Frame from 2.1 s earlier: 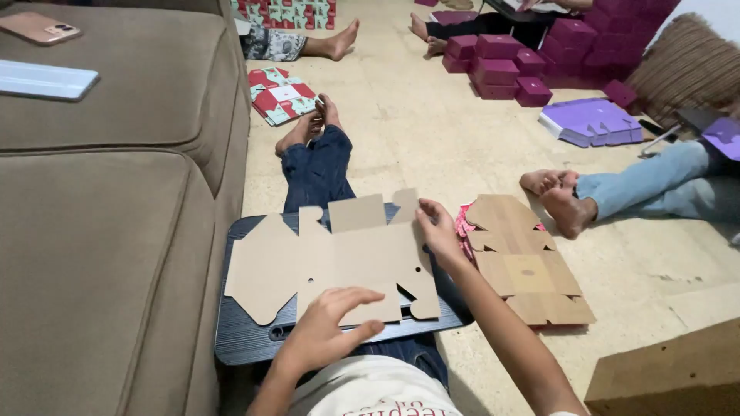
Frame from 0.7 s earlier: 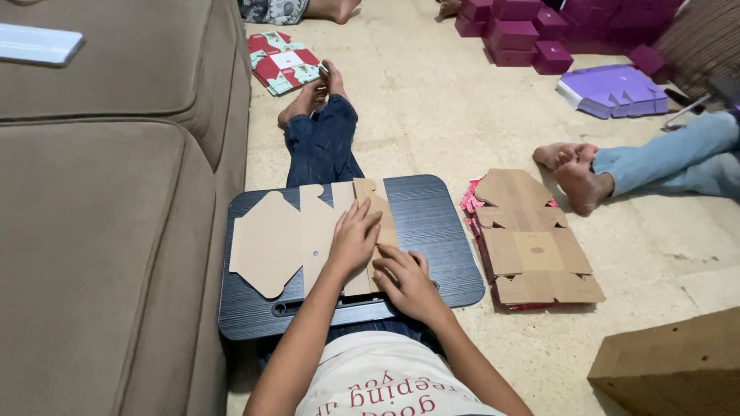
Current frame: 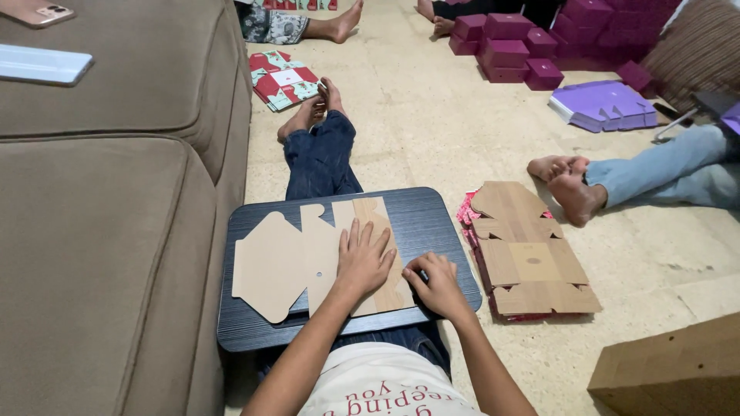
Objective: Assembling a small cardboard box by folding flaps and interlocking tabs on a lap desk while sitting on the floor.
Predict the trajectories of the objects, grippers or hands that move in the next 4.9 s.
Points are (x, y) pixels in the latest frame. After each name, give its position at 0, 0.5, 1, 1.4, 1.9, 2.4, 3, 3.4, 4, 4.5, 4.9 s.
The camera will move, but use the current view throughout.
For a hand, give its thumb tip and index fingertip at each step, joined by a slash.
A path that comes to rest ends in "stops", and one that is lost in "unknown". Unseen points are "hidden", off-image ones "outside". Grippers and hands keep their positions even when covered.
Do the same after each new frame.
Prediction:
wood-grain cardboard box blank: (326, 259) (325, 259) (324, 262) (322, 262) (321, 262) (320, 263) (320, 264) (321, 258) (319, 261) (321, 261) (351, 260)
left hand: (396, 248)/(388, 231) (395, 249)/(392, 233) (386, 246)/(386, 230) (389, 248)/(383, 230) (385, 245)/(382, 228) (387, 248)/(382, 230) (385, 249)/(380, 230) (385, 247)/(378, 228) (385, 246)/(378, 227) (405, 253)/(391, 229) (400, 264)/(394, 213)
right hand: (405, 272)/(406, 272) (400, 273)/(402, 276) (391, 245)/(395, 252) (385, 220)/(389, 226) (400, 269)/(404, 277) (394, 233)/(395, 239) (381, 229)/(384, 235) (387, 242)/(392, 248) (387, 213)/(394, 223) (418, 244)/(408, 240) (378, 255)/(370, 250)

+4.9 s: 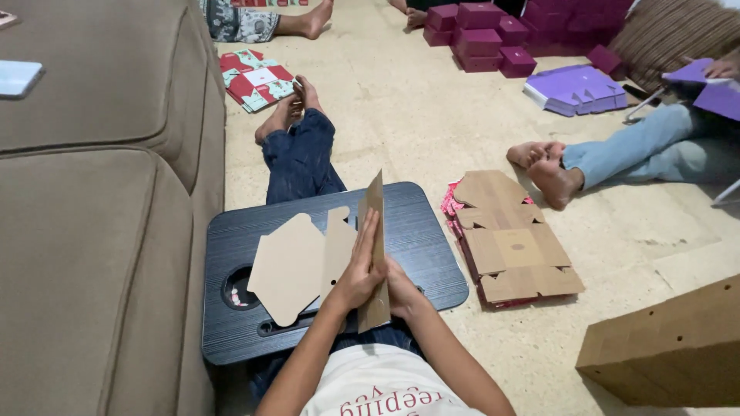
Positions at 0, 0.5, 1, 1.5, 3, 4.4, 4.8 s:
wood-grain cardboard box blank: (338, 260) (345, 249) (345, 237) (351, 239) (339, 249) (326, 248) (338, 244)
left hand: (387, 261)/(378, 209) (318, 267)/(329, 249) (287, 298)/(286, 299) (336, 280)/(350, 291) (331, 273)/(346, 294) (311, 272)/(337, 285) (354, 293)/(351, 270)
right hand: (365, 252)/(357, 248) (370, 253)/(369, 243) (374, 245)/(378, 231) (366, 261)/(369, 243) (349, 272)/(345, 296) (358, 262)/(354, 289) (387, 244)/(388, 276)

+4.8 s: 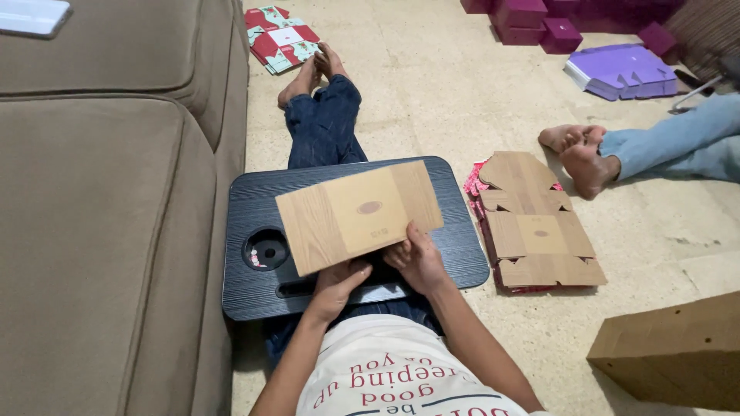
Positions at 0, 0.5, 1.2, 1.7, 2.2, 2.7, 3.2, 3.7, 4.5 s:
wood-grain cardboard box blank: (361, 215) (364, 240) (382, 216) (388, 215) (374, 219) (355, 224) (377, 218) (375, 217) (382, 205)
left hand: (373, 265)/(371, 242) (319, 243)/(350, 225) (314, 241)/(350, 225) (341, 240)/(352, 227) (327, 239)/(349, 231) (316, 235)/(343, 226) (337, 237)/(345, 227) (341, 242)/(344, 224) (337, 217)/(316, 191)
right hand: (410, 220)/(408, 252) (395, 202)/(395, 189) (452, 210)/(450, 181) (455, 215)/(445, 195) (453, 223)/(441, 200) (408, 266)/(418, 211) (441, 225)/(453, 200) (431, 278)/(437, 275) (345, 243)/(337, 232)

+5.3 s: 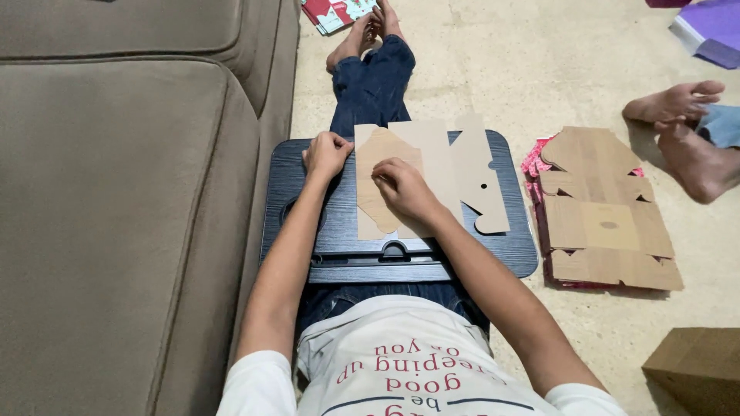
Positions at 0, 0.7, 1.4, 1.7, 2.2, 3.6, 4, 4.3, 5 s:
wood-grain cardboard box blank: (428, 179) (428, 180) (428, 180) (429, 180) (428, 180) (425, 171) (416, 167) (415, 167) (435, 189)
left hand: (351, 145)/(349, 146) (359, 150)/(354, 151) (360, 172)/(351, 168) (360, 184)/(355, 179) (366, 200)/(364, 205) (396, 215)/(355, 176) (357, 208)/(353, 191) (345, 203)/(357, 196) (363, 220)/(379, 214)
right hand: (376, 181)/(372, 175) (375, 182)/(373, 179) (375, 183)/(373, 178) (375, 183)/(373, 180) (375, 181)/(373, 179) (387, 171)/(365, 162) (381, 229)/(368, 213) (367, 291)/(357, 289) (405, 210)/(399, 231)

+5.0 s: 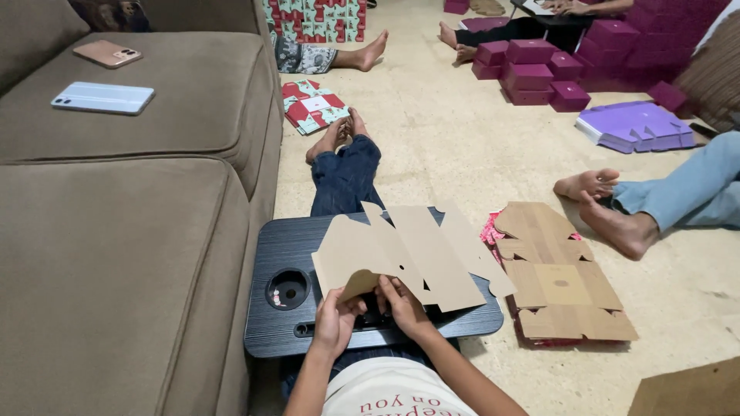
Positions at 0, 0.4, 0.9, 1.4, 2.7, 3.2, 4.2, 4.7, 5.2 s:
wood-grain cardboard box blank: (407, 257) (410, 258) (408, 266) (408, 265) (404, 266) (396, 267) (390, 262) stops
left hand: (345, 288)/(359, 282) (360, 288)/(373, 298) (359, 288)/(362, 316) (343, 283)/(354, 318) (309, 286)/(338, 292) (341, 279)/(349, 286) (373, 282)/(375, 298) (370, 278)/(378, 297) (375, 279)/(384, 301)
right hand: (382, 277)/(378, 297) (385, 274)/(382, 297) (370, 286)/(370, 313) (371, 284)/(372, 311) (378, 283)/(370, 304) (364, 295)/(370, 308) (379, 282)/(380, 303) (387, 279)/(382, 305) (391, 277)/(381, 298)

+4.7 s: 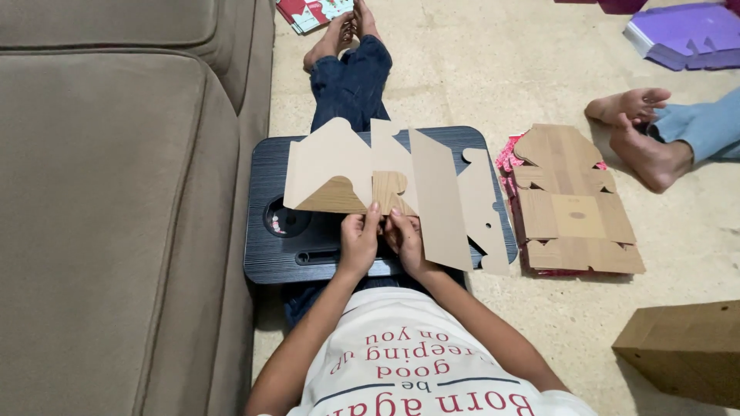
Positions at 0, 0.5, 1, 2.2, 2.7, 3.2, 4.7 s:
wood-grain cardboard box blank: (399, 193) (399, 189) (402, 191) (407, 190) (402, 185) (393, 191) (373, 189)
left hand: (377, 206)/(384, 226) (382, 207)/(391, 231) (382, 208)/(390, 228) (402, 212)/(405, 218) (396, 210)/(401, 225) (394, 208)/(399, 224) (372, 206)/(381, 220)
right hand: (395, 208)/(388, 234) (399, 206)/(386, 227) (396, 206)/(389, 228) (406, 211)/(401, 225) (411, 208)/(403, 223) (417, 206)/(404, 225) (444, 217)/(435, 225)

